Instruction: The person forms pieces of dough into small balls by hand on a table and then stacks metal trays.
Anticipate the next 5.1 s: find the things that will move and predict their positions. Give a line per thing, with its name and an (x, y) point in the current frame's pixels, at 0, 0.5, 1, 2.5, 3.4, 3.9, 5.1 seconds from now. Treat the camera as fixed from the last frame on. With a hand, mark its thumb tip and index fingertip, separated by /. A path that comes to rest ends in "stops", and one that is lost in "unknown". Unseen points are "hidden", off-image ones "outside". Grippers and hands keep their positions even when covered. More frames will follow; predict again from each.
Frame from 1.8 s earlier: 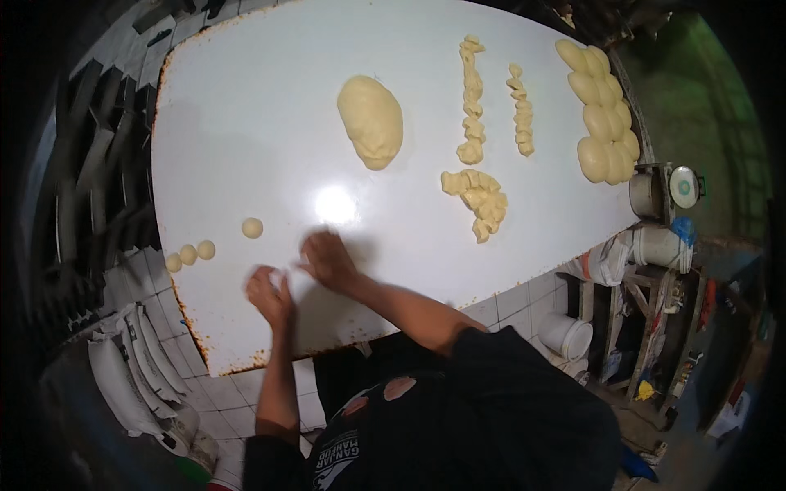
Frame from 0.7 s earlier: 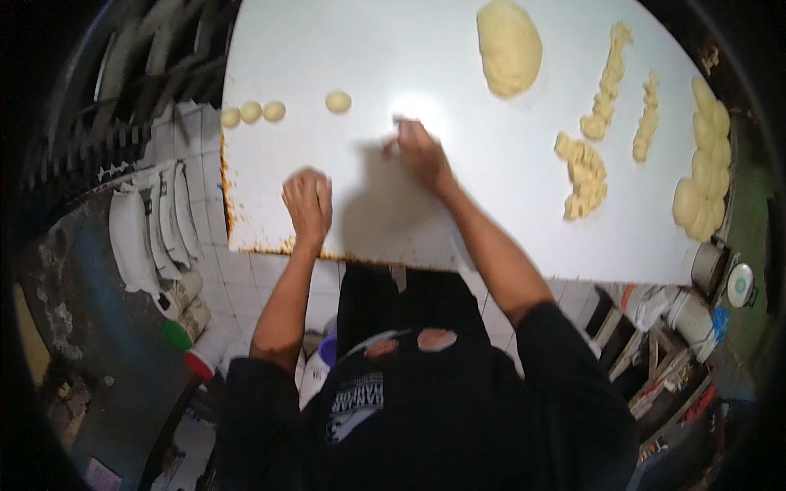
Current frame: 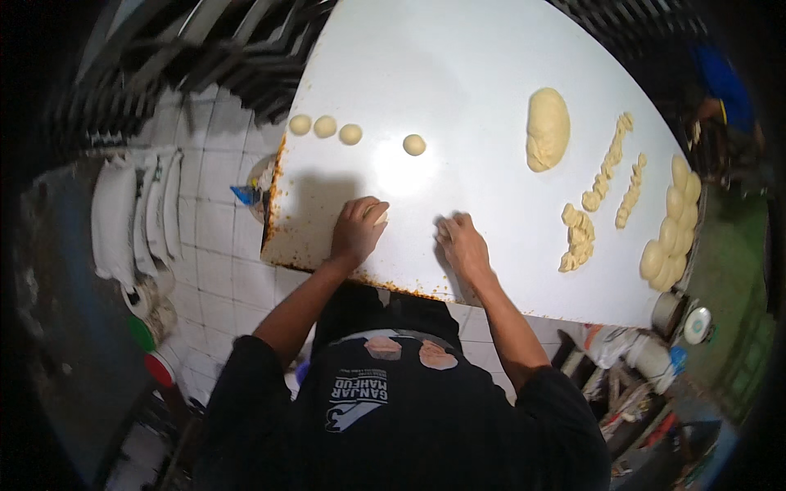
small dough ball: (379, 216) (415, 239) (405, 218) hidden (444, 161) stops
small dough ball: (448, 231) (418, 144) stops
small dough ball: hidden hidden hidden hidden hidden (507, 274) (419, 236)
small dough ball: hidden hidden hidden hidden hidden (589, 270) (476, 273)
left hand: (384, 225)/(383, 200) (370, 244)/(363, 217) (357, 237)/(355, 214) (364, 238)/(360, 220) (511, 232)/(514, 215) (503, 276)/(502, 265) (418, 237)/(424, 220)
right hand: (440, 236)/(443, 220) (404, 244)/(410, 230) (388, 230)/(403, 223) (421, 210)/(429, 187) (546, 280)/(550, 286) (581, 262)/(584, 259) (474, 264)/(485, 260)

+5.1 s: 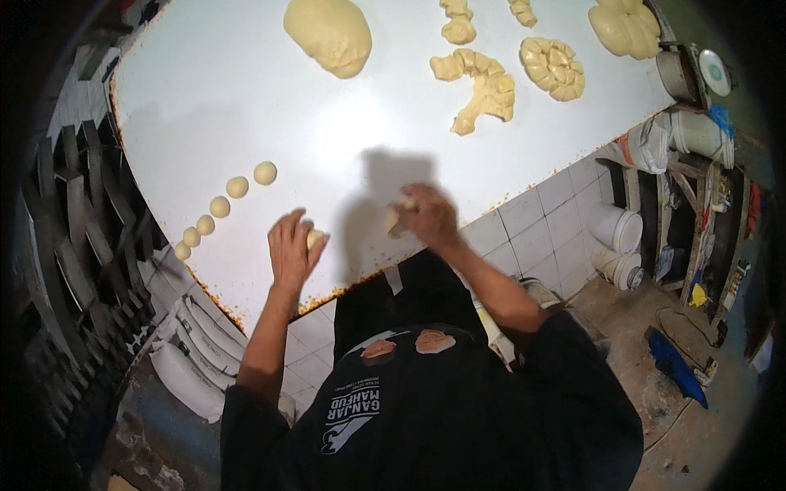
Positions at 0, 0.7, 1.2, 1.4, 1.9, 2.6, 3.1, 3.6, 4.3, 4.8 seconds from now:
small dough ball: (316, 239) hidden hidden hidden hidden (314, 258) (288, 274) (273, 231) (275, 263) (247, 248)
small dough ball: (395, 218) hidden hidden hidden hidden hidden (194, 269) stops
left hand: (324, 235)/(311, 221) (334, 240)/(324, 239) (335, 203)/(328, 205) (314, 243)/(308, 241) (349, 224)/(342, 226) (329, 251)/(321, 242) (290, 294)/(265, 289) (259, 307)/(246, 301) (250, 308)/(239, 303) (290, 325)/(281, 321)
right hand: (393, 207)/(403, 192) (399, 219)/(405, 204) (353, 182)/(363, 176) (386, 199)/(392, 184) (368, 215)/(372, 201) (404, 194)/(390, 180) (236, 260)/(219, 241) (283, 247)/(280, 231) (285, 276)/(277, 262) (249, 261)/(249, 252)

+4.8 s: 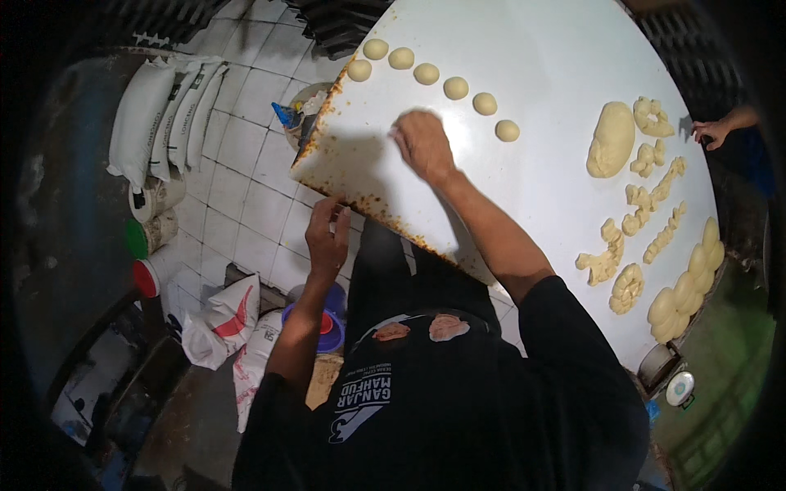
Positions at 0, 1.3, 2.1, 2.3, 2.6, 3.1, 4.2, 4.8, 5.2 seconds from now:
small dough ball: (414, 130) hidden (387, 80) stops
small dough ball: hidden hidden (456, 216) (446, 166) (428, 197) hidden hidden (501, 177) (438, 188)
small dough ball: hidden hidden (583, 263) (577, 247) (497, 256) hidden hidden (538, 184) (531, 207)
left hand: (343, 211)/(341, 198) (413, 111)/(419, 75) (461, 220)/(465, 213) (441, 181)/(455, 167) (426, 201)/(437, 193) (440, 194)/(443, 187) (480, 220)/(476, 214) (518, 162)/(508, 134) (458, 191)/(452, 185)
right hand: (392, 134)/(401, 131) (503, 230)/(508, 230) (580, 258)/(588, 269) (571, 241)/(569, 246) (486, 259)/(497, 256) (514, 216)/(527, 216) (494, 216)/(507, 212) (526, 179)/(527, 165) (502, 203)/(515, 199)

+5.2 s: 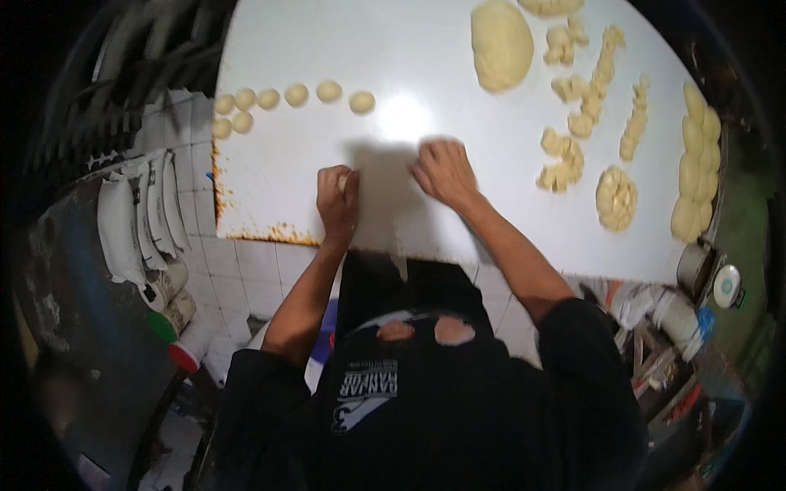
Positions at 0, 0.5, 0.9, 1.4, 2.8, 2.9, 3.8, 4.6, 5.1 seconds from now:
small dough ball: (341, 183) (333, 186) (291, 169) (288, 120) stops
small dough ball: (440, 157) (438, 187) (261, 126) stops
small dough ball: hidden hidden hidden hidden (471, 200) (465, 198) (302, 144) (291, 186) (326, 184)
left hand: (356, 178)/(348, 175) (363, 181)/(355, 178) (313, 174)/(309, 165) (375, 185)/(353, 150) (450, 190)/(482, 186) (460, 192)/(488, 193) (327, 148)/(326, 148) (311, 180)/(307, 176) (337, 176)/(329, 171)
right hand: (413, 167)/(423, 157) (434, 196)/(431, 178) (294, 129)/(295, 104) (487, 222)/(495, 223) (464, 221)/(482, 214) (466, 224)/(481, 215) (465, 223)/(472, 217) (414, 179)/(427, 175) (406, 171)/(420, 164)

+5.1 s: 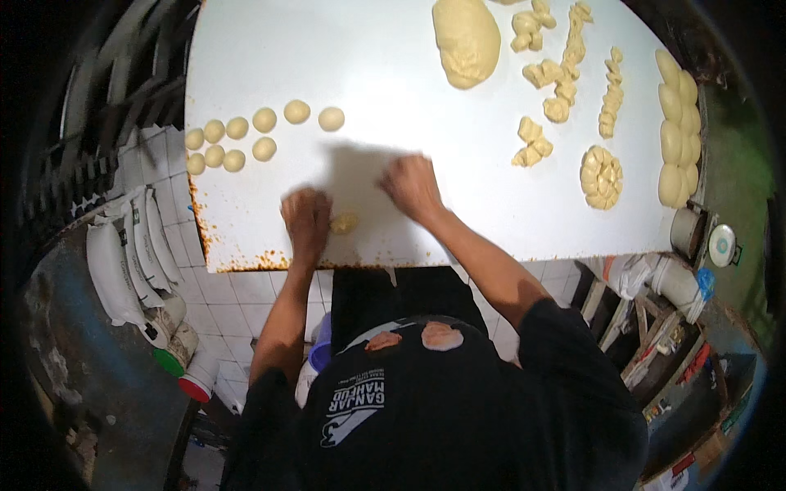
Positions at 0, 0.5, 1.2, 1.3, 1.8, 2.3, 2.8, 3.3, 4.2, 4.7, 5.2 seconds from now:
small dough ball: (307, 205) (265, 195) (359, 189) (395, 170) (409, 137) (328, 151) (319, 153) stops
small dough ball: (344, 223) (344, 223) (344, 223) (344, 223) (304, 212) (342, 206) (320, 229) hidden hidden hidden (293, 228)
small dough ball: hidden hidden hidden hidden hidden hidden (482, 177) (439, 204) (413, 197) (413, 150) (226, 173)
left hand: (317, 197)/(308, 194) (289, 185)/(281, 184) (341, 231)/(319, 201) (342, 242)/(322, 210) (333, 206)/(326, 197) (360, 214)/(352, 207) (342, 229)/(336, 217) (349, 226)/(345, 223) (362, 215)/(356, 212) (344, 185)/(334, 184) (316, 227)/(304, 211)
right hand: (385, 183)/(399, 173) (414, 152)/(428, 147) (357, 189)/(357, 176) (389, 190)/(391, 179) (382, 160)/(394, 151) (336, 170)/(345, 144) (469, 184)/(480, 185) (413, 215)/(419, 200) (391, 196)/(399, 187) (388, 172)/(399, 165) (232, 190)/(220, 163)

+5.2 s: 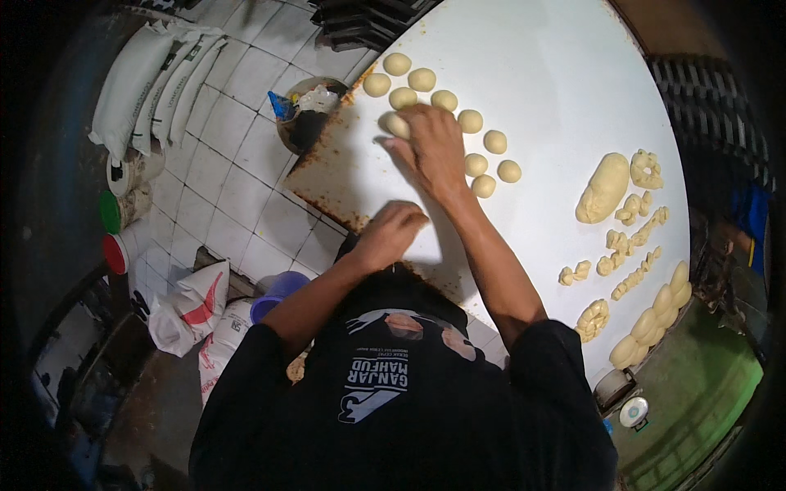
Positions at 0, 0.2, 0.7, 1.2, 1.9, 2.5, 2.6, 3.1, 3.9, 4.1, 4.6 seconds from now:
small dough ball: (483, 185) (483, 185) (483, 185) (483, 185) (483, 185) (483, 185) (483, 185) (483, 185) (474, 180) (479, 179) (475, 246)
small dough ball: (409, 218) (354, 127) (354, 107) stops
small dough ball: (566, 276) (566, 276) (566, 276) (454, 259) hidden hidden hidden hidden hidden hidden (340, 136)
small dough ball: (582, 269) (582, 269) (582, 269) (508, 295) (514, 272) hidden hidden hidden (392, 143) stops
left hand: (416, 227)/(419, 208) (368, 141)/(348, 115) (495, 259)/(502, 226) (451, 251)/(459, 236) (479, 232)/(482, 227) (471, 231)/(476, 225) (491, 231)/(493, 225) (468, 237)/(473, 231) (360, 147)/(350, 123) (388, 175)/(378, 139) (459, 177)/(470, 156)
right hand: (398, 147)/(412, 116) (409, 174)/(422, 145) (540, 291)/(541, 292) (519, 283)/(526, 273) (506, 256)/(517, 258) (501, 254)/(509, 257) (514, 238)/(524, 243) (511, 254)/(522, 255) (449, 183)/(472, 171) (465, 187)/(485, 181) (453, 239)/(466, 236)

